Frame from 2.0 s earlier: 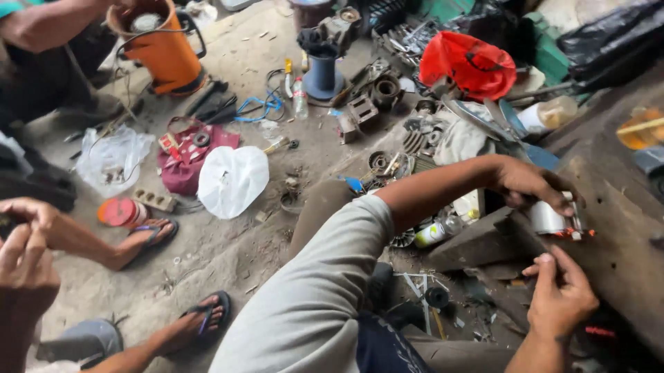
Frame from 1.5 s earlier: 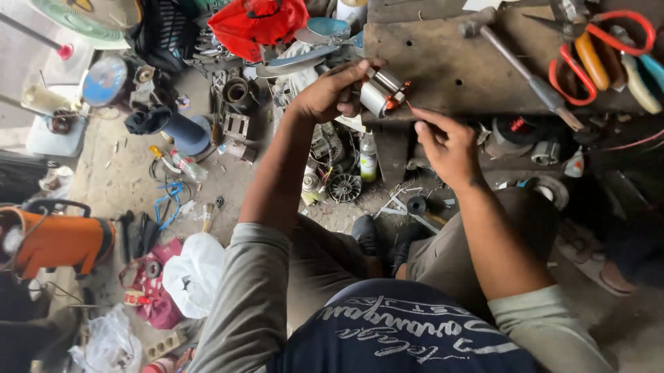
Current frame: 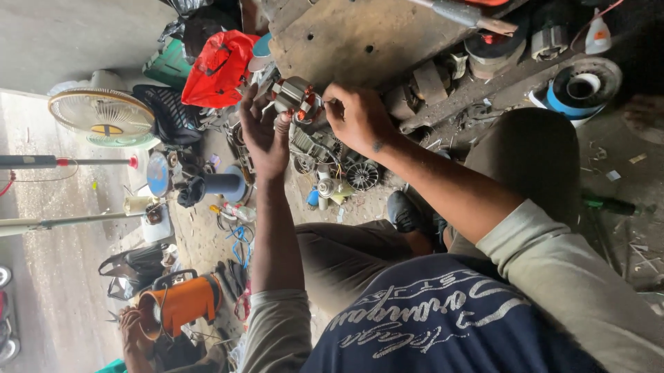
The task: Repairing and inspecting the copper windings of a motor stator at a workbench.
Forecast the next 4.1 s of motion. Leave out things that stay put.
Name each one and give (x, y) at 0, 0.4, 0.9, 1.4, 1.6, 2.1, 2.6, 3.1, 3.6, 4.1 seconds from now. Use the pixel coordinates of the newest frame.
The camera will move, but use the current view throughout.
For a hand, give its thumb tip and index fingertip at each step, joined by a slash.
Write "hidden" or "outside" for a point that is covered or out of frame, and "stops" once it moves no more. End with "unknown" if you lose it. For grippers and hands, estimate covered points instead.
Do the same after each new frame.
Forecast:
metal motor stator with copper windings: (295, 98) (294, 98) (296, 88) (299, 85) (297, 90) (296, 95) (294, 93) (305, 91) (311, 92) (311, 92)
left hand: (287, 114)/(254, 87) (297, 119)/(293, 97) (284, 85)/(292, 84) (286, 85)/(297, 84) (291, 102)/(289, 93) (319, 112)/(267, 93) (320, 110)/(266, 88) (337, 114)/(276, 88) (338, 107)/(283, 90) (330, 109)/(283, 88)
right hand: (322, 102)/(324, 102) (322, 103)/(322, 101) (330, 100)/(324, 99) (332, 101)/(326, 102) (338, 115)/(332, 112) (337, 113)/(330, 110) (352, 119)/(340, 112) (351, 154)/(337, 139) (333, 101)/(336, 99) (322, 107)/(328, 109)

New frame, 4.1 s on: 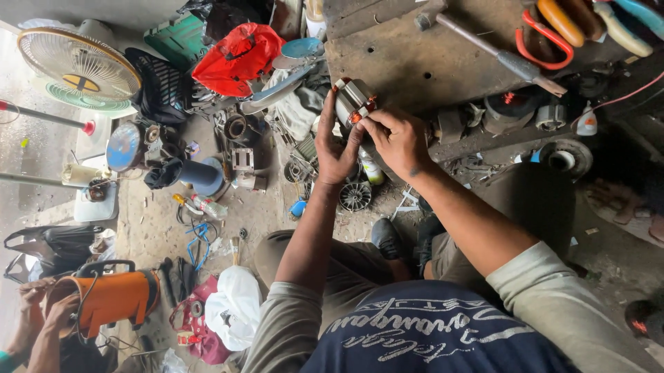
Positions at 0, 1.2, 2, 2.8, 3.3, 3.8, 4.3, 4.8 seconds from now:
metal motor stator with copper windings: (355, 102) (353, 100) (354, 97) (357, 88) (353, 84) (351, 87) (347, 100) (352, 100)
left hand: (366, 121)/(330, 90) (348, 94)/(358, 69) (339, 97)/(337, 75) (355, 97)/(345, 81) (347, 90)/(339, 81) (345, 102)/(324, 70) (362, 124)/(328, 92) (365, 126)/(333, 91)
right hand: (362, 117)/(365, 121) (372, 122)/(362, 127) (385, 107)/(381, 103) (386, 104)/(380, 101) (390, 119)/(382, 116) (384, 138)/(377, 125) (397, 145)/(381, 131) (381, 170)/(367, 156)

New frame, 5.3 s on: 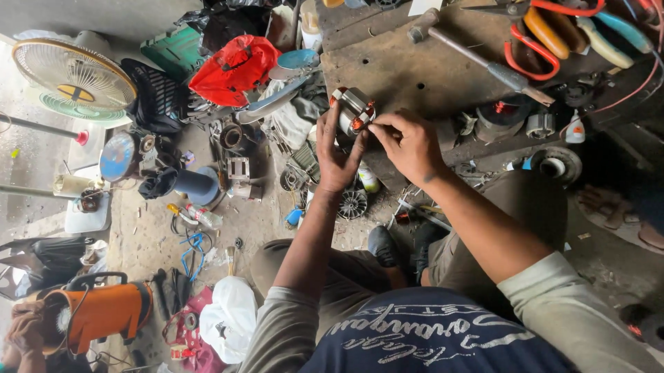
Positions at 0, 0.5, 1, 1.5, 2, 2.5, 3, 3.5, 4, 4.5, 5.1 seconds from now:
metal motor stator with copper windings: (353, 110) (355, 108) (355, 110) (356, 108) (344, 105) (345, 103) (353, 100) (347, 92) (355, 94) (353, 94) (344, 110)
left hand: (368, 133)/(336, 102) (366, 135)/(337, 101) (352, 109)/(361, 86) (335, 81)/(352, 76) (327, 91)/(325, 83) (324, 98)/(322, 86) (344, 116)/(334, 93) (332, 78)/(335, 76) (345, 88)/(341, 80) (347, 95)/(336, 83) (343, 130)/(325, 110)
right hand: (374, 126)/(375, 123) (363, 124)/(370, 124) (367, 125)/(367, 131) (412, 143)/(402, 135) (374, 120)/(370, 115) (372, 116)/(371, 114) (376, 116)/(376, 117) (371, 113)/(374, 114) (376, 109)/(377, 112) (380, 138)/(376, 132) (379, 145)/(370, 137)

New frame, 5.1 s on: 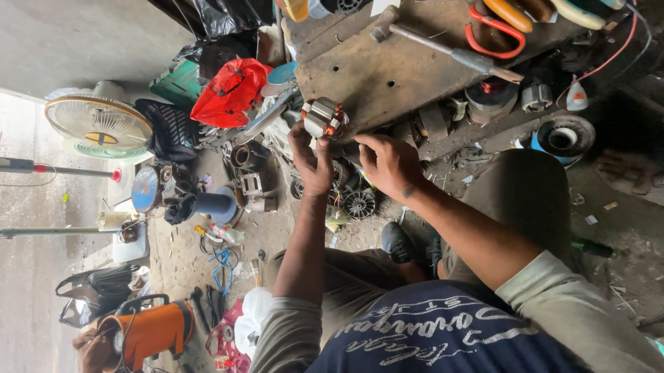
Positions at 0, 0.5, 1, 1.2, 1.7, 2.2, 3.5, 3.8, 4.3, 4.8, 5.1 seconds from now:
metal motor stator with copper windings: (325, 118) (325, 117) (331, 117) (331, 117) (328, 120) (332, 114) (324, 118) (324, 116) (336, 95) stops
left hand: (326, 138)/(307, 121) (329, 140)/(308, 121) (355, 146)/(312, 116) (353, 136)/(313, 118) (346, 139)/(313, 118) (293, 112)/(293, 91) (310, 105)/(309, 93) (296, 127)/(286, 111) (331, 94)/(325, 82) (323, 98)/(318, 88) (333, 112)/(320, 92)
right hand: (364, 147)/(355, 140) (361, 175)/(349, 159) (358, 162)/(344, 157) (353, 152)/(342, 152) (343, 136)/(345, 135) (350, 128)/(350, 131) (348, 131)/(348, 126) (354, 127)/(354, 123) (362, 114)/(364, 112) (373, 128)/(369, 125) (370, 146)/(361, 141)

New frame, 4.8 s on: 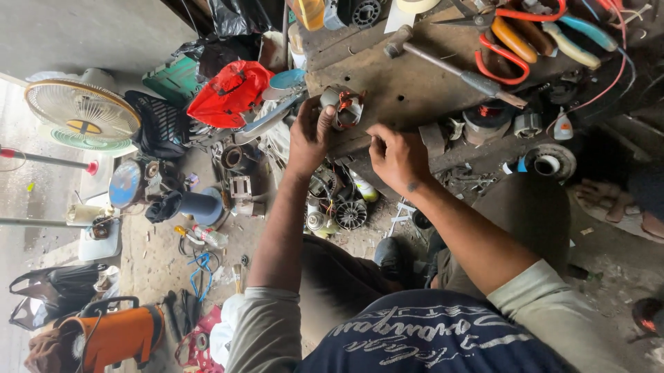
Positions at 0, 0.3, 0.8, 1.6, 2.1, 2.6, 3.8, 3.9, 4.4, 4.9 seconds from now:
metal motor stator with copper windings: (341, 107) (343, 111) (333, 123) (335, 125) (341, 122) (338, 122) (334, 121) (333, 122) (336, 105) (336, 105)
left hand: (332, 108)/(326, 98) (341, 123)/(329, 102) (333, 143)/(313, 116) (348, 147)/(315, 119) (298, 110)/(297, 83) (331, 113)/(339, 98) (298, 125)/(292, 117) (331, 143)/(308, 118) (322, 105)/(322, 98) (328, 106)/(324, 95)
right hand: (376, 141)/(372, 138) (371, 158)/(362, 153) (355, 168)/(342, 159) (343, 139)/(353, 142) (357, 142)/(358, 152) (397, 156)/(387, 144) (364, 126)/(364, 128) (362, 127)/(363, 126) (364, 120)/(364, 117) (368, 128)/(366, 124)

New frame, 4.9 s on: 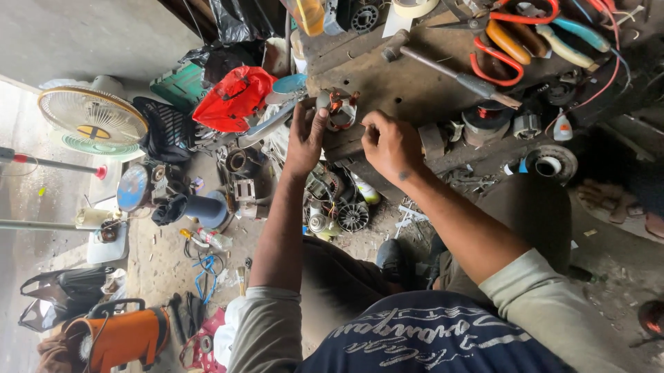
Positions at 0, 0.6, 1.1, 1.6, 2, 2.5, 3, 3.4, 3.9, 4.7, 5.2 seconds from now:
metal motor stator with copper windings: (336, 108) (332, 124) (336, 127) (337, 126) (337, 127) (332, 124) (344, 123) (340, 123) (342, 118) (343, 115) (335, 111)
left hand: (327, 109)/(324, 99) (334, 145)/(316, 122) (354, 149)/(314, 118) (353, 150)/(316, 120) (349, 150)/(314, 120) (347, 144)/(310, 118) (330, 108)/(341, 94) (328, 114)/(330, 103) (322, 114)/(319, 104) (337, 115)/(333, 106) (324, 108)/(327, 107)
right hand: (367, 130)/(365, 126) (362, 180)/(351, 166) (353, 153)/(342, 152) (350, 145)/(354, 144) (349, 142)/(354, 145) (383, 158)/(376, 151) (360, 135)/(358, 135) (405, 156)/(395, 149) (372, 131)/(364, 126) (378, 128)/(372, 123) (375, 137)/(369, 131)

